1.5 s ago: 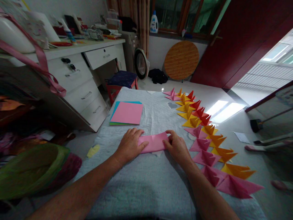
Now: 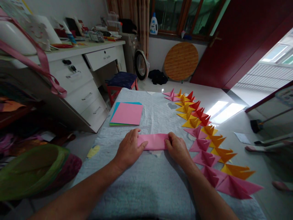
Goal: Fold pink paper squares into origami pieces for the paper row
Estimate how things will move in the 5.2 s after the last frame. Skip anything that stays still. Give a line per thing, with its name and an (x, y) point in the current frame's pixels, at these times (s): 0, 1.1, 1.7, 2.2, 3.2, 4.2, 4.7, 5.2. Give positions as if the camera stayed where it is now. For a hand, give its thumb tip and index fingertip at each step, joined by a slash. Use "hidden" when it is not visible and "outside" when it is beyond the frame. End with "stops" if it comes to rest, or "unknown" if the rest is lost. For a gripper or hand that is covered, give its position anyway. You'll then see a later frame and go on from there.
left hand: (145, 141)/(142, 132) (139, 140)/(140, 130) (139, 140)/(139, 129) stops

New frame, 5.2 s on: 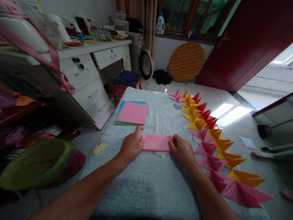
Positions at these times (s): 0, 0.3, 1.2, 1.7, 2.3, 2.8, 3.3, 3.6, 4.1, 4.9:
left hand: (142, 138)/(143, 130) (142, 138)/(143, 130) (142, 138)/(143, 131) (142, 138)/(143, 131) (142, 137)/(143, 134) (148, 146)/(145, 143) (150, 146)/(149, 141) (153, 148)/(150, 141) (160, 161)/(159, 143) (161, 162)/(160, 143)
right hand: (171, 141)/(171, 144) (171, 140)/(172, 144) (170, 141)/(171, 144) (170, 141)/(171, 144) (170, 141)/(171, 145) (170, 141)/(171, 145) (171, 142)/(171, 145) (172, 141)/(172, 145) (173, 141)/(173, 146) (167, 143)/(163, 146)

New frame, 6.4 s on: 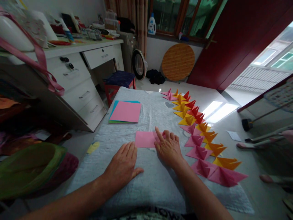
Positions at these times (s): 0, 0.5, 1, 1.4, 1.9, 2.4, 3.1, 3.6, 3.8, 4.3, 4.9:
pink paper square: (149, 140) (150, 140) (150, 140) (150, 139) (151, 133) (151, 137) (150, 134) (148, 135) (147, 136) (149, 136) (149, 133)
left hand: (141, 168)/(136, 148) (142, 166)/(136, 149) (140, 162)/(135, 149) (143, 146)/(143, 127) (144, 138)/(148, 130) (147, 144)/(149, 144) (148, 144)/(151, 144) (145, 148)/(147, 145) (148, 148)/(148, 148) (151, 148)/(150, 148) (147, 147)/(148, 148)
right hand: (156, 142)/(156, 128) (167, 141)/(165, 130) (171, 141)/(167, 129) (160, 142)/(162, 128) (162, 140)/(159, 130) (161, 141)/(155, 142) (160, 142)/(154, 139) (161, 144)/(154, 137) (161, 144)/(155, 136) (164, 140)/(161, 142) (162, 145)/(157, 144)

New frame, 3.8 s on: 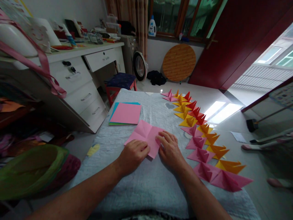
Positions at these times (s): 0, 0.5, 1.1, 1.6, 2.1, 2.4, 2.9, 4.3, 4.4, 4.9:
left hand: (148, 150)/(148, 151) (151, 150)/(150, 150) (147, 150)/(148, 150) (146, 143)/(144, 148) (144, 146)/(146, 147) (139, 144)/(145, 146) (142, 143)/(145, 147) (151, 155)/(152, 157) (150, 153)/(150, 156) (150, 150)/(149, 152)
right hand: (161, 147)/(155, 138) (164, 143)/(161, 145) (162, 147)/(157, 146) (160, 143)/(159, 146) (163, 146)/(159, 143) (164, 146)/(158, 142) (166, 144)/(160, 139) (167, 147)/(161, 146) (166, 146)/(160, 147) (164, 148)/(163, 150)

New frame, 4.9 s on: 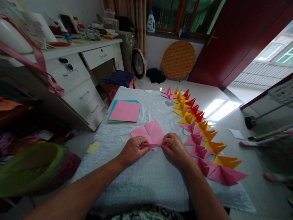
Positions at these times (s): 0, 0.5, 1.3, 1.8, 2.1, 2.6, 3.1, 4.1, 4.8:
left hand: (149, 147)/(148, 149) (143, 144)/(147, 145) (144, 139)/(141, 144) (141, 138)/(139, 140) (141, 137)/(139, 140) (141, 137)/(139, 140) (140, 137)/(138, 140) (140, 137)/(139, 139) (144, 143)/(145, 147)

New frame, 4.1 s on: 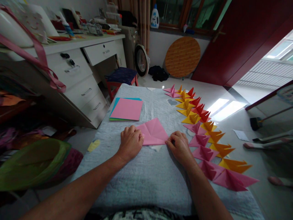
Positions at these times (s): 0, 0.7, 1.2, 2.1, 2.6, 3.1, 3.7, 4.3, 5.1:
left hand: (142, 136)/(141, 138) (146, 143)/(147, 146) (157, 161)/(156, 143) (159, 164)/(160, 144) (159, 164)/(161, 143) (159, 164)/(160, 144) (157, 164)/(159, 143) (136, 169)/(139, 149) (137, 134)/(138, 123)
right hand: (167, 140)/(169, 145) (168, 140)/(169, 144) (168, 140)/(169, 144) (178, 138)/(173, 133) (167, 141)/(170, 126) (178, 138)/(173, 126) (162, 142)/(156, 142) (149, 156)/(146, 147) (163, 144)/(162, 133)

